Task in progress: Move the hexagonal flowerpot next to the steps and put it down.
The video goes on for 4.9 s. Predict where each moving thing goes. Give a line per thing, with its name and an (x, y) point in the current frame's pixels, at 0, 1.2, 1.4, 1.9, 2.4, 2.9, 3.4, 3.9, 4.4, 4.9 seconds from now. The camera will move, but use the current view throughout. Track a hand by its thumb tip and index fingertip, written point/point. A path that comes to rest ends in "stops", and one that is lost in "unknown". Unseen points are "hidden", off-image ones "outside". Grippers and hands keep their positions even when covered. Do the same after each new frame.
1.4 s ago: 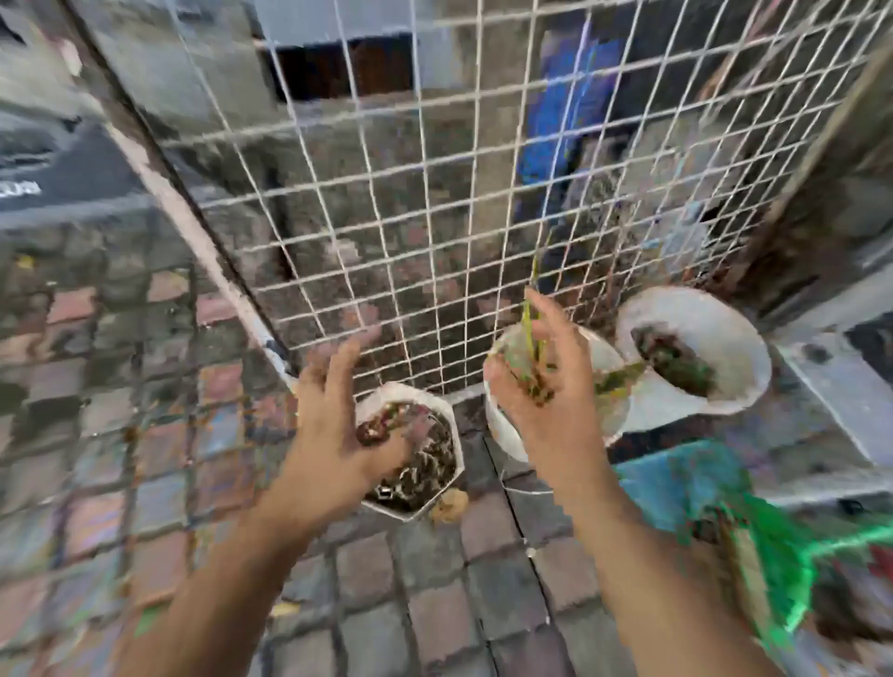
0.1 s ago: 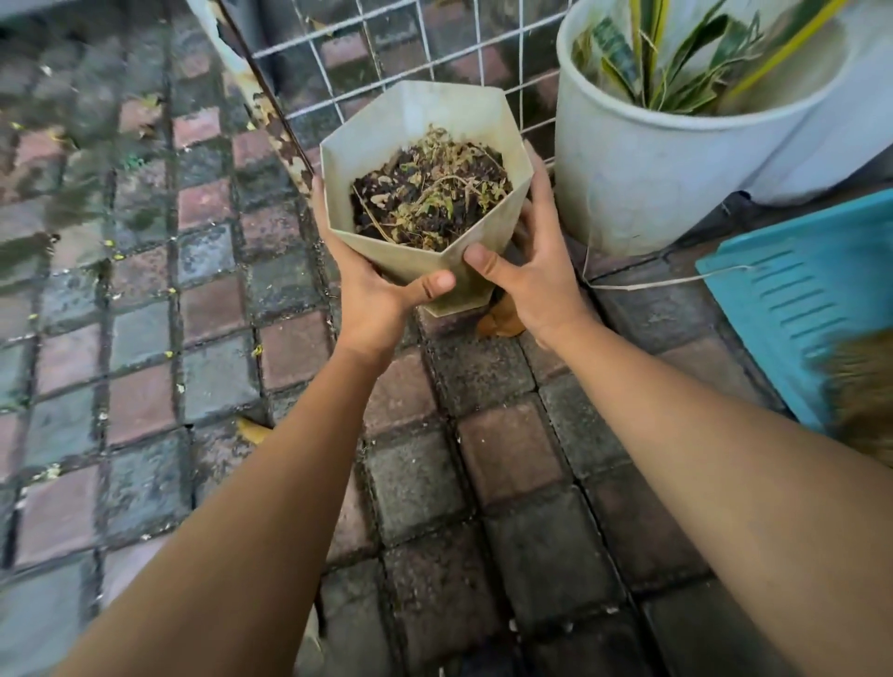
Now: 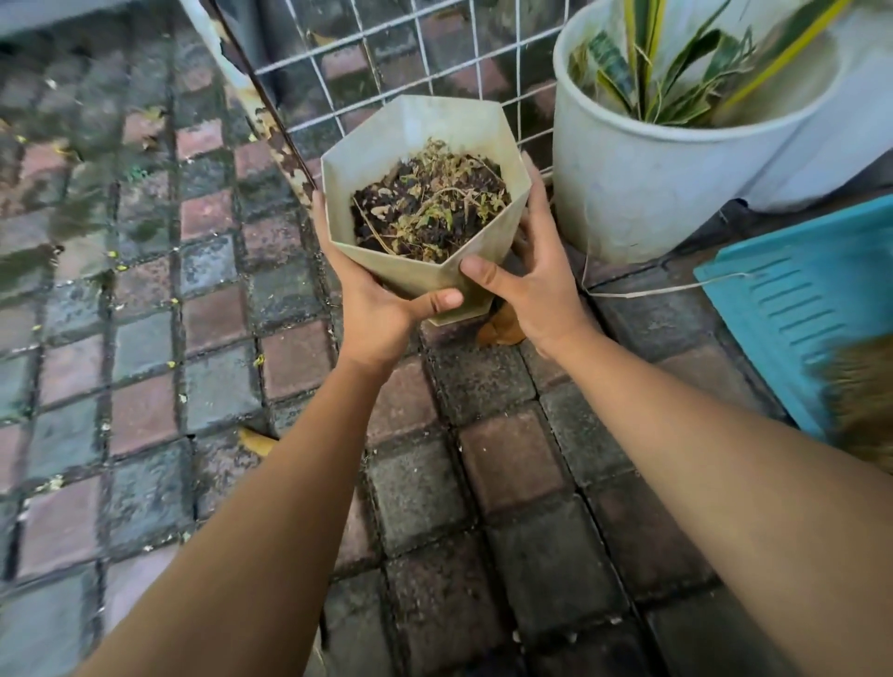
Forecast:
hexagonal beige flowerpot: (427, 207) (431, 206) (401, 165) hidden hidden hidden hidden hidden hidden hidden
left hand: (461, 299)/(331, 207) (447, 279)/(348, 194) (440, 254)/(308, 165) unknown
right hand: (453, 257)/(515, 167) (460, 239)/(513, 169) (432, 189)/(489, 123) unknown

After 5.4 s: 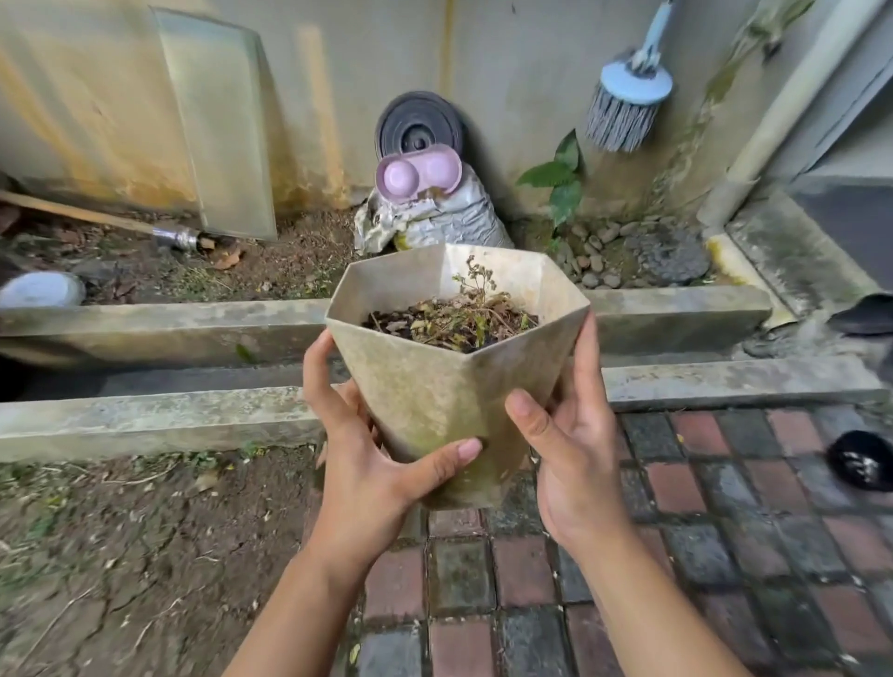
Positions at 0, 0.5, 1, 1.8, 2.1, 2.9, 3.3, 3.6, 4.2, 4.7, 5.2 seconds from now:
hexagonal beige flowerpot: (455, 370) (445, 423) (448, 432) (432, 416) (438, 411) (444, 411) (448, 414) (446, 413) (447, 413) stops
left hand: (482, 448)/(346, 322) (458, 479)/(383, 410) (453, 504)/(393, 423) (428, 490)/(391, 393) (451, 489)/(383, 403) (401, 456)/(394, 401) (424, 446)/(393, 399) (422, 450)/(401, 406) (432, 445)/(394, 407) (454, 467)/(413, 393) unknown
right hand: (500, 402)/(581, 302) (471, 462)/(520, 405) (467, 482)/(508, 426) (453, 463)/(499, 415) (469, 454)/(488, 399) (481, 449)/(491, 392) (492, 441)/(489, 387) (495, 437)/(498, 403) (493, 439)/(509, 402) (496, 445)/(507, 393) unknown

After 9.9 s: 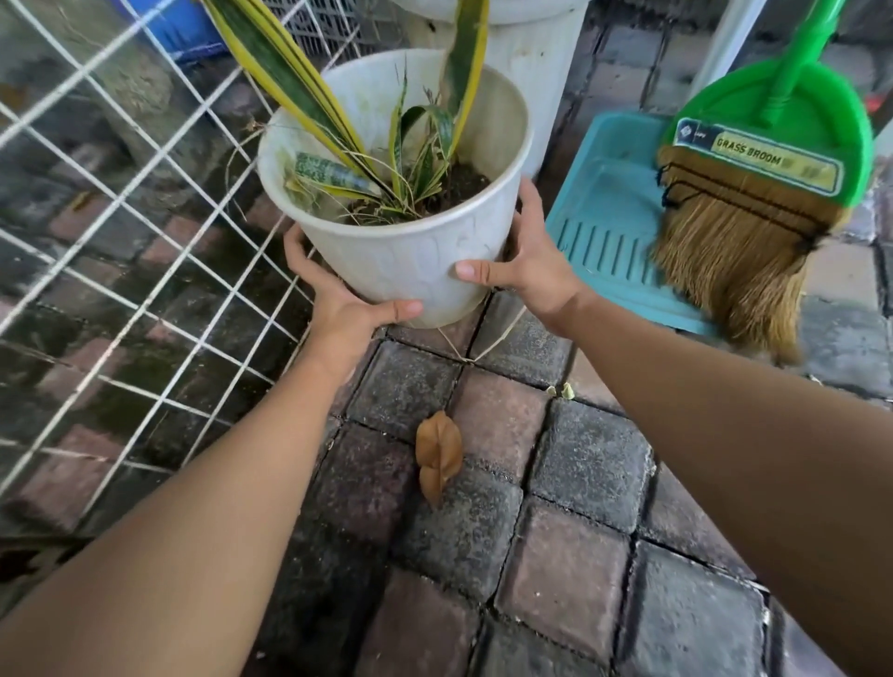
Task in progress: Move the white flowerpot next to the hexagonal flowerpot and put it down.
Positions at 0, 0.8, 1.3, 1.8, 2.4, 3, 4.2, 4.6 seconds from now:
white flowerpot with snake plant: (399, 193) (407, 192) (413, 173) outside hidden hidden hidden hidden
left hand: (424, 314)/(313, 222) (423, 288)/(303, 204) (445, 297)/(290, 199) (488, 12)/outside unknown
right hand: (450, 282)/(502, 180) (474, 229)/(507, 143) (495, 197)/(543, 109) outside unknown

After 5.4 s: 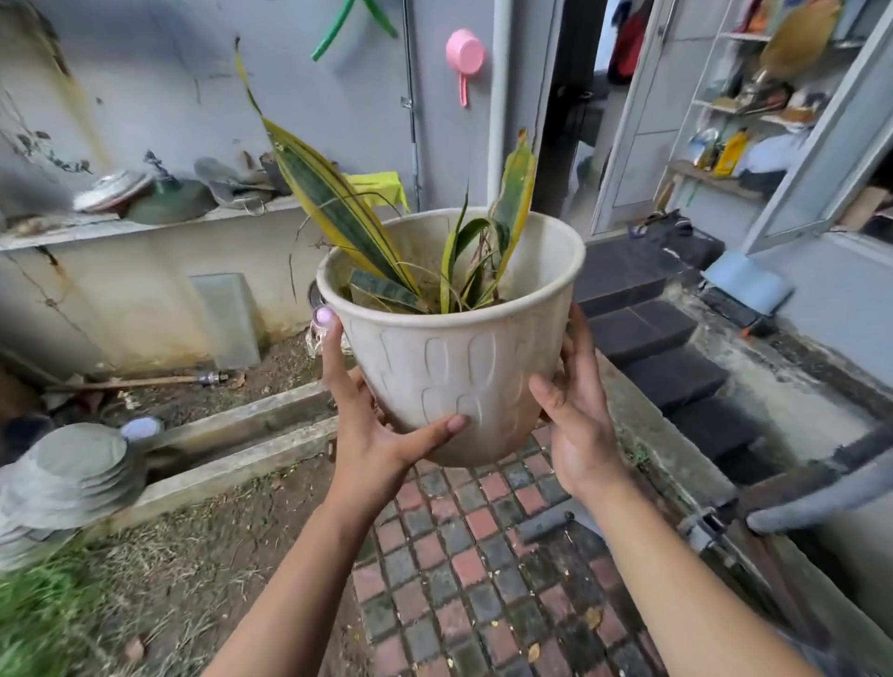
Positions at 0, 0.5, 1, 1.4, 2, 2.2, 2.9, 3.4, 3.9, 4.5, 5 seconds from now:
white flowerpot with snake plant: (453, 335) (453, 262) (437, 313) (438, 368) (435, 396) (434, 397) (435, 401) (437, 399) (437, 399) (436, 400) (430, 392)
left hand: (463, 424)/(338, 316) (455, 306)/(395, 257) (430, 346)/(397, 315) (435, 393)/(406, 368) (435, 414)/(408, 394) (436, 419)/(410, 397) (426, 407)/(409, 396) (430, 407)/(412, 398) (431, 406)/(414, 398) (431, 407)/(415, 398) (416, 403)/(399, 391)
right hand: (525, 376)/(556, 301) (490, 284)/(500, 251) (453, 330)/(465, 309) (451, 381)/(462, 364) (451, 412)/(456, 395) (445, 407)/(455, 398) (448, 403)/(461, 389) (454, 399)/(462, 385) (455, 397)/(459, 385) (455, 398)/(459, 386) (450, 384)/(449, 374)

